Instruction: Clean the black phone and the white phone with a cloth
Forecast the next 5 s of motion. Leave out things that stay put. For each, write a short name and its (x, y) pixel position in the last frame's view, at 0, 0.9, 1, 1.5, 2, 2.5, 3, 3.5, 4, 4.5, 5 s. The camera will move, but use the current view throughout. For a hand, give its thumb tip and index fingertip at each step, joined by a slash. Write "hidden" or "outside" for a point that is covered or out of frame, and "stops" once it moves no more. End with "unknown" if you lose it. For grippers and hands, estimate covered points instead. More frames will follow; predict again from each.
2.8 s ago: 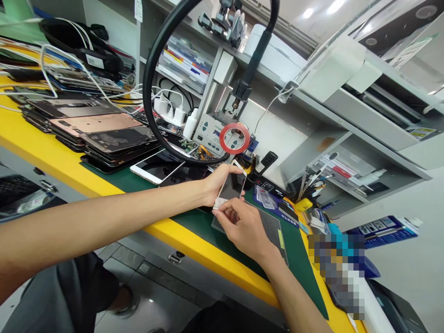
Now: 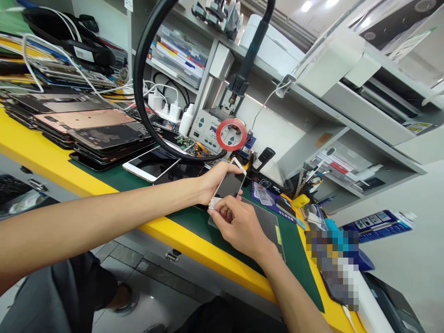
white smartphone: (228, 184) (229, 184) (229, 184) (229, 184) (229, 184) (229, 184) (229, 185) (229, 185) (233, 186) (241, 188) (242, 193)
small white cloth: (212, 208) (212, 207) (212, 207) (212, 207) (212, 208) (211, 207) (211, 208) (211, 208) (214, 205) (228, 195) (265, 180)
left hand: (244, 172)/(241, 183) (244, 172)/(241, 183) (243, 172)/(241, 183) (243, 173)/(241, 183) (244, 173)/(242, 183) (244, 173)/(242, 184) (245, 173)/(242, 182) (245, 174)/(242, 183) (244, 174)/(245, 185) (248, 167)/(253, 185) (253, 169)/(261, 192)
right hand: (214, 212)/(216, 216) (214, 212)/(217, 216) (214, 212)/(217, 216) (214, 212)/(218, 217) (214, 213)/(217, 217) (214, 213)/(217, 217) (214, 212)/(217, 217) (215, 212)/(217, 217) (216, 212)/(220, 218) (227, 199)/(228, 203) (266, 175)/(268, 181)

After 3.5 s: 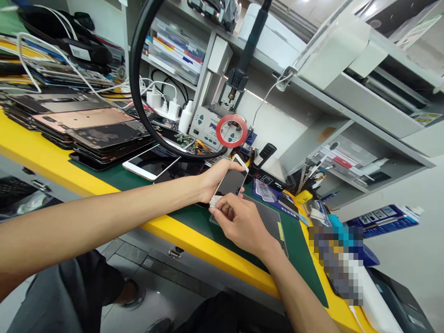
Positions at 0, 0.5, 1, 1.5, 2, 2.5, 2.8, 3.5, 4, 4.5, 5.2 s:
white smartphone: (230, 182) (234, 183) (243, 185) (244, 190) (238, 187) (235, 179) (232, 173) (241, 192) (243, 202) (236, 181) (237, 197)
small white cloth: (213, 205) (216, 202) (229, 193) (267, 177) (253, 185) (242, 193) (245, 195) (267, 178) (255, 196) (243, 212) (263, 175)
left hand: (246, 170)/(244, 180) (245, 170)/(247, 182) (249, 163)/(255, 181) (254, 166)/(263, 189) (253, 177)/(254, 189) (246, 164)/(252, 175) (241, 156)/(250, 167) (254, 173)/(261, 193) (260, 175)/(271, 203) (245, 153)/(256, 174) (252, 169)/(266, 199)
right hand: (217, 210)/(219, 214) (218, 210)/(222, 215) (229, 196)/(229, 200) (268, 171)/(270, 177) (250, 183)/(253, 190) (238, 194)/(244, 199) (239, 195)/(248, 198) (268, 173)/(270, 182) (271, 172)/(267, 182) (244, 208)/(248, 213) (266, 179)/(261, 179)

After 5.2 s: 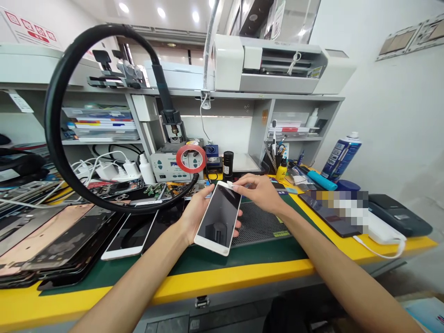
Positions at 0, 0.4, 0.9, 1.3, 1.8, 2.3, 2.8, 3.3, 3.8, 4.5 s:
white smartphone: (219, 218) (219, 223) (222, 228) (220, 217) (216, 208) (214, 210) (209, 203) (204, 197) (207, 193) (238, 203)
small white cloth: (230, 185) (228, 188) (226, 189) (210, 205) (203, 231) (222, 231) (238, 218) (240, 212) (238, 214) (269, 197)
left hand: (218, 186)/(242, 204) (220, 187)/(242, 208) (221, 187)/(244, 206) (211, 183)/(224, 198) (211, 182)/(225, 193) (211, 180)/(226, 194) (203, 177)/(221, 184) (193, 174)/(213, 178) (188, 173)/(206, 175) unknown
right hand: (233, 187)/(231, 188) (232, 191)/(232, 191) (228, 190)/(223, 190) (214, 212)/(206, 213) (209, 240)/(203, 245) (228, 238)/(225, 246) (235, 211)/(235, 218) (226, 200)/(228, 204) (216, 203)/(226, 206) (250, 194)/(265, 193)

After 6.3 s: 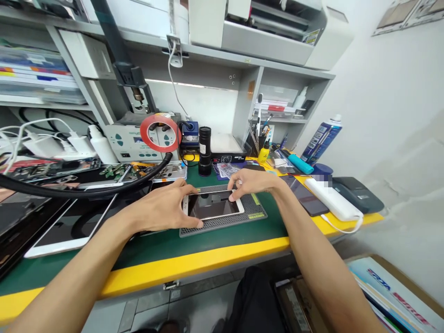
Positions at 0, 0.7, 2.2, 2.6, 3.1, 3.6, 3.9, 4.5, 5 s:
small white cloth: (237, 184) (239, 175) hidden (257, 168) stops
left hand: (203, 222)/(198, 192) (197, 222)/(193, 195) (206, 203)/(198, 192) (207, 203)/(199, 193) (206, 204)/(199, 194) (205, 202)/(198, 194) (205, 203)/(199, 195) (202, 203)/(195, 195) (200, 205)/(195, 196)
right hand: (231, 201)/(230, 193) (233, 185)/(233, 186) (256, 160)/(252, 158) (230, 181)/(234, 166) (226, 178)/(229, 169) (229, 176)/(230, 170) (217, 176)/(215, 175) (194, 166)/(199, 165) (199, 173)/(197, 165)

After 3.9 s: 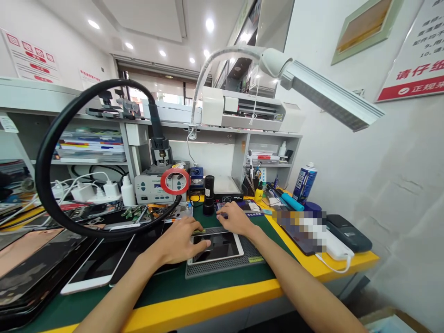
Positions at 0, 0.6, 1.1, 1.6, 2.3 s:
right hand: (219, 216)/(217, 214) (201, 207)/(204, 206) (204, 213)/(203, 206) (215, 200)/(214, 200) (210, 206)/(213, 209)

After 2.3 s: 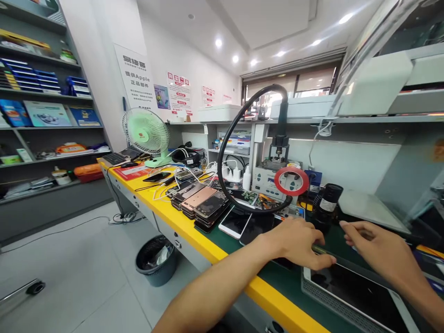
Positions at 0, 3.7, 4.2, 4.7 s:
white smartphone: (357, 296) (350, 288) (357, 285) (355, 244)
right hand: (342, 225)/(343, 231) (361, 306)/(343, 266) (351, 279)/(345, 266) (349, 245)/(340, 224)

